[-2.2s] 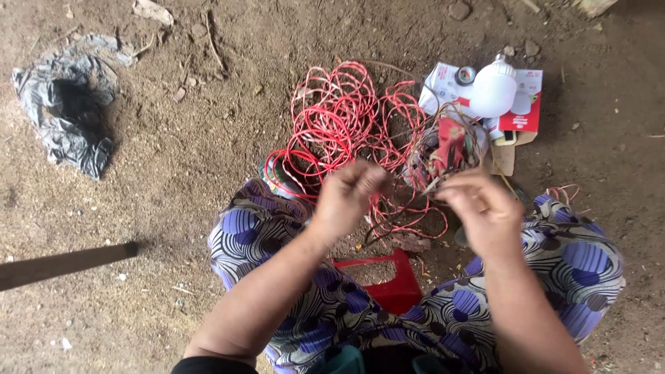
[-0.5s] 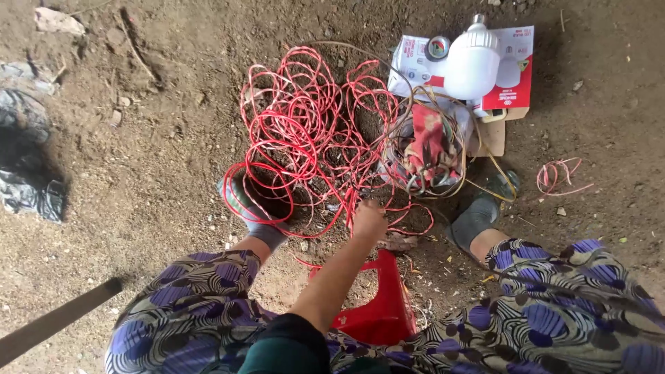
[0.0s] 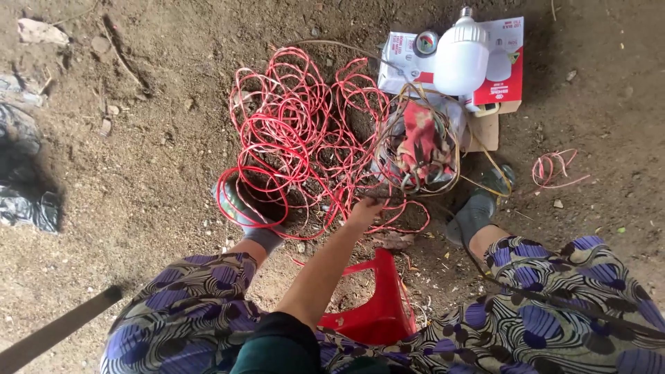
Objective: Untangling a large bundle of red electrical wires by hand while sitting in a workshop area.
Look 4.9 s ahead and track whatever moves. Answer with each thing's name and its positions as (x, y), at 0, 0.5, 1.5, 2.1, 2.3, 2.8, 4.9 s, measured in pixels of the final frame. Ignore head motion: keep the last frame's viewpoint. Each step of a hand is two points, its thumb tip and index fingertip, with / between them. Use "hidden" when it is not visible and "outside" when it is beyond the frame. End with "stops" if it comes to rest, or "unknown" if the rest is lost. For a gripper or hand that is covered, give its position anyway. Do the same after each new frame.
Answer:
dark brown electrical cable: (436, 210) (506, 299) outside (278, 310) (279, 286) (258, 295) (270, 300)
red and beige work glove: (420, 140) (420, 140) (420, 140) (408, 143) (402, 138) (501, 164) (291, 132)
scissors with red and white handles: hidden hidden hidden hidden hidden (488, 173) (287, 120)
left hand: (385, 207)/(383, 209) (395, 272)/(393, 269) outside (190, 324)/(218, 327) (196, 312)/(224, 308) (174, 327)/(214, 320) outside

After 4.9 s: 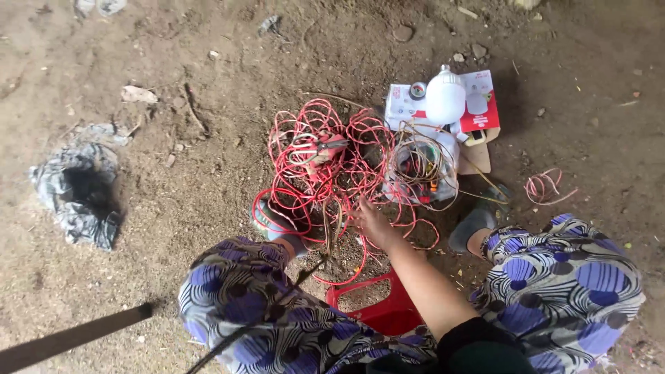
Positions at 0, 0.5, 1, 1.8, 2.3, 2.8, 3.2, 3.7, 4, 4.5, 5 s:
dark brown electrical cable: (306, 272) (313, 244) (127, 333) (220, 340) (270, 196) (235, 249) (319, 246) (369, 210) (369, 203) (361, 203) (351, 203)
right hand: (361, 195)/(358, 197) (345, 213)/(345, 208) (358, 209)/(359, 179) (361, 215)/(344, 218) (634, 127)/(633, 124) (556, 174)/(572, 187) (424, 215)/(414, 196) (381, 215)/(373, 206) (380, 206)/(376, 200) (376, 202)/(370, 192) (365, 199)/(358, 195)

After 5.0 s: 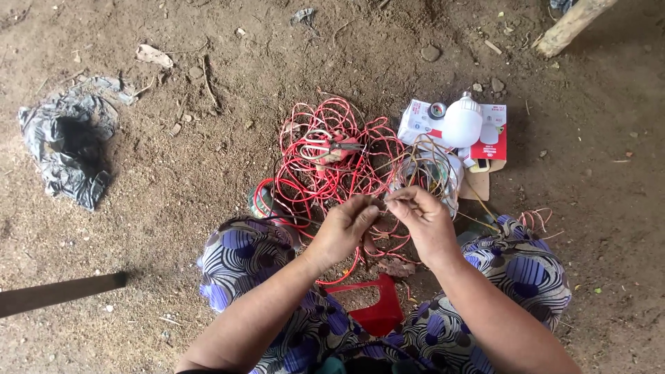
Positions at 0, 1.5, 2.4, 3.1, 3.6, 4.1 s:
dark brown electrical cable: (378, 206) (371, 207) (369, 212) (370, 212) (318, 205) (308, 214)
left hand: (377, 210)/(384, 211) (368, 204)/(369, 206) (373, 217)/(370, 220) (367, 212)/(364, 217) (323, 188)/(325, 194) (315, 189)/(315, 195)
right hand: (393, 205)/(386, 199) (385, 219)/(377, 207) (391, 211)/(386, 204) (384, 215)/(387, 198) unknown

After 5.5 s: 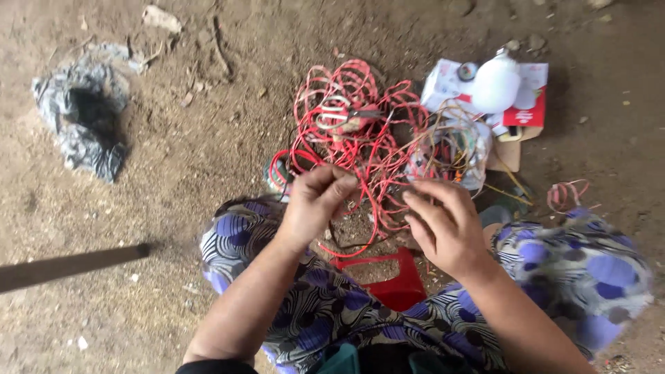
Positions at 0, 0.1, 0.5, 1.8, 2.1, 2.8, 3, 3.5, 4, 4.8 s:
dark brown electrical cable: (341, 223) (352, 226) (377, 210) (381, 202) stops
left hand: (353, 179)/(353, 189) (367, 189)/(364, 199) (379, 194)/(381, 208) (383, 210)/(380, 208) (380, 207)/(381, 202) (381, 213)/(382, 208) (381, 207)/(383, 202) (380, 211)/(382, 204) stops
right hand: (405, 218)/(400, 195) (418, 210)/(412, 201) (395, 200)/(394, 200) (394, 212)/(397, 192) (392, 201)/(391, 200) (393, 211)/(388, 211) (387, 209)/(393, 205) (400, 210)/(392, 217) (386, 215)/(395, 200) (398, 209)/(386, 221)

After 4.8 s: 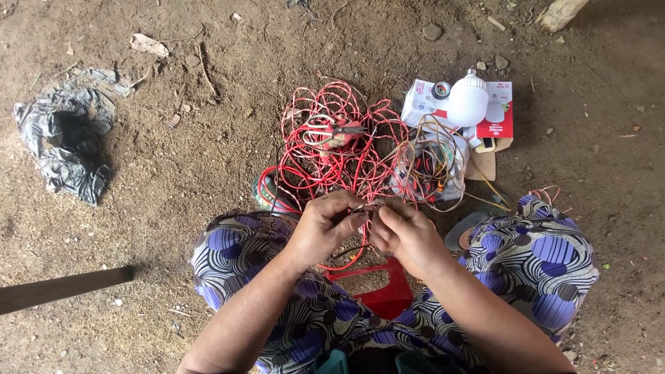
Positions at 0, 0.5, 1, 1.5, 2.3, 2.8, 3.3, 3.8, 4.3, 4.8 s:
dark brown electrical cable: (367, 210) (367, 210) (365, 208) (370, 214) (369, 221) (369, 228) (374, 236) (372, 231) (371, 223) (366, 215)
left hand: (367, 217)/(366, 213) (368, 217)/(366, 214) (366, 215)/(365, 209) (361, 216)/(367, 212) (373, 231)/(367, 223) (371, 237)/(367, 233) (377, 245)/(376, 241) (377, 241)/(371, 235) (376, 226)/(376, 219) (367, 219)/(365, 215)
right hand: (383, 213)/(373, 225) (387, 209)/(382, 226) (380, 217)/(382, 203) (387, 207)/(385, 206) (380, 227)/(379, 225) (384, 240)/(376, 234) (386, 229)/(377, 229) (383, 222)/(379, 228) (384, 216)/(371, 213) (374, 226)/(375, 216)

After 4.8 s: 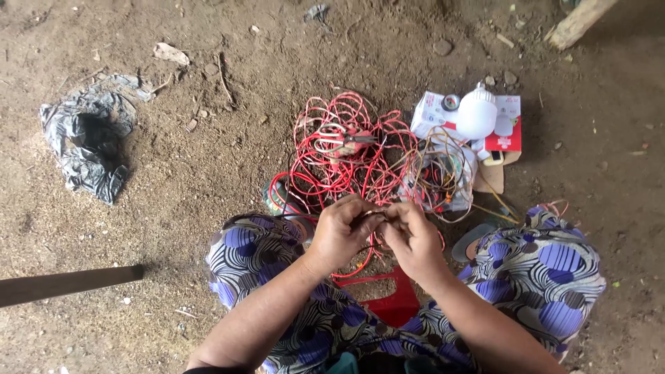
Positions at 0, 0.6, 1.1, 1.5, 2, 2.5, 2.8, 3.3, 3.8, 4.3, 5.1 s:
dark brown electrical cable: (378, 215) (378, 215) (378, 230) (390, 231) (398, 222) stops
left hand: (379, 218)/(377, 214) (373, 215)/(372, 213) (379, 222)/(380, 229) (385, 220)/(386, 228) (396, 218)/(400, 223) (403, 227)/(403, 229) (405, 227)/(406, 231) (399, 223)/(401, 228) (401, 227)/(394, 232) (398, 224)/(391, 231) (397, 228)/(389, 223)
right hand: (385, 226)/(386, 216) (384, 222)/(382, 216) (393, 229)/(385, 230) (398, 236)/(397, 228) (405, 225)/(405, 217) (409, 222)/(410, 220) (413, 224)/(414, 219) (403, 235)/(406, 231) (404, 231)/(411, 230) (403, 230)/(406, 223) (412, 226)/(404, 217)

